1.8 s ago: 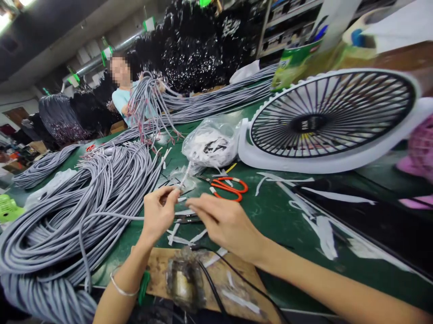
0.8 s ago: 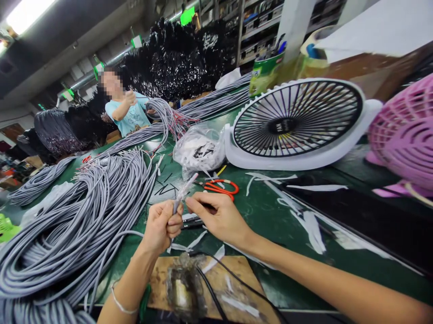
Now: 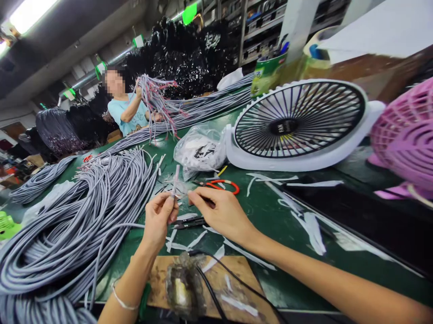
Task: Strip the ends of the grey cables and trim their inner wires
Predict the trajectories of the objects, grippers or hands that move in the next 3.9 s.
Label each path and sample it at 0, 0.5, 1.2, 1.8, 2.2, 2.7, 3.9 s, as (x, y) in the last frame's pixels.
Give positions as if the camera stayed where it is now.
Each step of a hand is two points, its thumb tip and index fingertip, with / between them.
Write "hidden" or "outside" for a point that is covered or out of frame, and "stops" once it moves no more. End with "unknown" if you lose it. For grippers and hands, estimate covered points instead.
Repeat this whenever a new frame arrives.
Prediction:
grey cable: (173, 194) (181, 203) (181, 201) (168, 197) (175, 203) (176, 204) (168, 200)
thin black sleeve tube: (208, 202) (202, 206) hidden hidden hidden (209, 214) hidden
left hand: (177, 197)/(178, 200) (184, 203)/(186, 202) (186, 202)/(187, 203) (167, 194)/(171, 203) (171, 200)/(177, 209) (174, 202)/(176, 217) (173, 203)/(182, 205)
right hand: (188, 191)/(192, 207) (188, 199)/(183, 202) (185, 197)/(188, 199) (182, 218)/(180, 219) (190, 204)/(185, 211) (187, 205)/(185, 215) (270, 128)/(269, 159)

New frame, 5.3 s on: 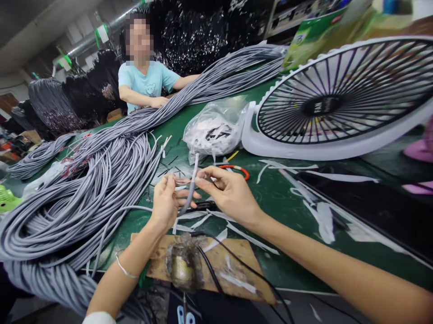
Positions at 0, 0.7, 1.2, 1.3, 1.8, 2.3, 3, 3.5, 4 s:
grey cable: (187, 203) (193, 202) (181, 198) (181, 198) (183, 201) (169, 179) (183, 184) stops
thin black sleeve tube: hidden hidden (216, 182) (211, 190) (198, 210) (227, 185) hidden hidden hidden
left hand: (180, 172)/(177, 181) (191, 178)/(184, 187) (168, 171)/(170, 181) (167, 171)/(168, 180) (165, 175)/(171, 182) (184, 179)/(171, 172) (188, 184)/(183, 198) (188, 187)/(188, 182) (188, 189)/(182, 180)
right hand: (192, 179)/(195, 184) (186, 185)/(198, 194) (188, 186)/(209, 192) (190, 189)/(208, 197) (188, 200)/(188, 209) (201, 181)/(204, 194) (208, 179)/(192, 182) (207, 181)/(191, 187) (205, 175)/(202, 184)

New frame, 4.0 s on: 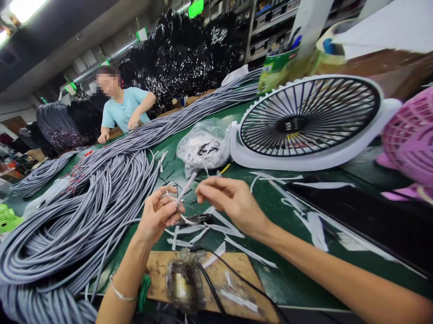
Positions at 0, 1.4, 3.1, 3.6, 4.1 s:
grey cable: (178, 200) (179, 202) (195, 218) (199, 221) (167, 200)
thin black sleeve tube: hidden (213, 214) hidden hidden (195, 212)
left hand: (180, 203)/(176, 194) (178, 199)/(190, 195) (197, 222)/(199, 232) (198, 226)/(207, 234) (174, 200)/(185, 193)
right hand: (196, 191)/(195, 199) (190, 204)/(201, 224) unknown

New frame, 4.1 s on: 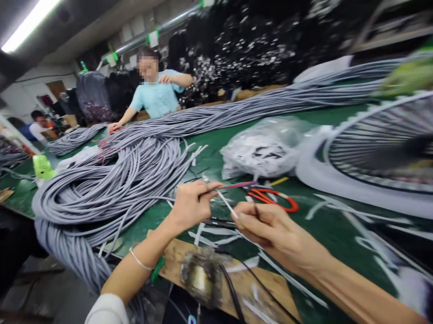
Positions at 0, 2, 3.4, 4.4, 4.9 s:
grey cable: (211, 190) (225, 204) (224, 193) (228, 197) (217, 202)
black thread snips: (221, 223) hidden hidden (282, 204) (267, 196)
thin black sleeve tube: (256, 212) hidden (264, 206) hidden hidden
left hand: (216, 192)/(232, 188) (223, 207)/(232, 203) (238, 190)/(230, 202) (233, 196)/(234, 198) (226, 180)/(216, 190)

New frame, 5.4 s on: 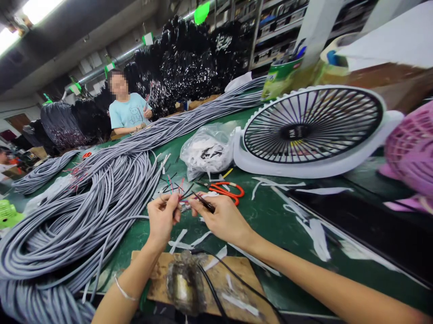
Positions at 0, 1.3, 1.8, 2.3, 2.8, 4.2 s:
grey cable: (177, 203) (167, 189) (166, 187) (171, 200) (171, 203) outside
red-handled scissors: (223, 190) (214, 184) (209, 183) (200, 211) (201, 213) (224, 193)
black thread snips: (205, 202) (195, 222) stops
left hand: (181, 193)/(182, 202) (180, 193)/(169, 190) (175, 194)/(169, 187) (168, 205)/(181, 205) (169, 204)/(183, 203) outside
right hand: (188, 199)/(197, 219) (210, 192)/(207, 188) (201, 184)/(205, 187) (186, 206)/(198, 210) (195, 209)/(200, 213) (194, 211)/(191, 212)

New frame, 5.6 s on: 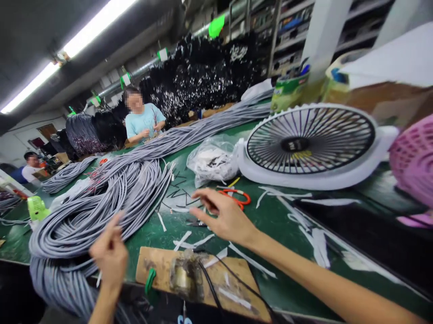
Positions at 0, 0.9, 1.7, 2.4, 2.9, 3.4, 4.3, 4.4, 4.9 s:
grey cable: hidden (191, 195) (194, 204) (188, 202) (194, 205) (184, 202) (185, 201) (183, 200) (188, 202)
thin black sleeve tube: hidden (219, 186) (221, 192) (213, 209) hidden hidden hidden hidden hidden
right hand: (191, 206)/(190, 200) (202, 183)/(210, 198) (199, 187)/(202, 196) (197, 201)/(202, 215) (198, 204)/(200, 216) (198, 199)/(201, 210) (194, 202)/(195, 210) (196, 201)/(196, 209) (195, 200)/(198, 212)

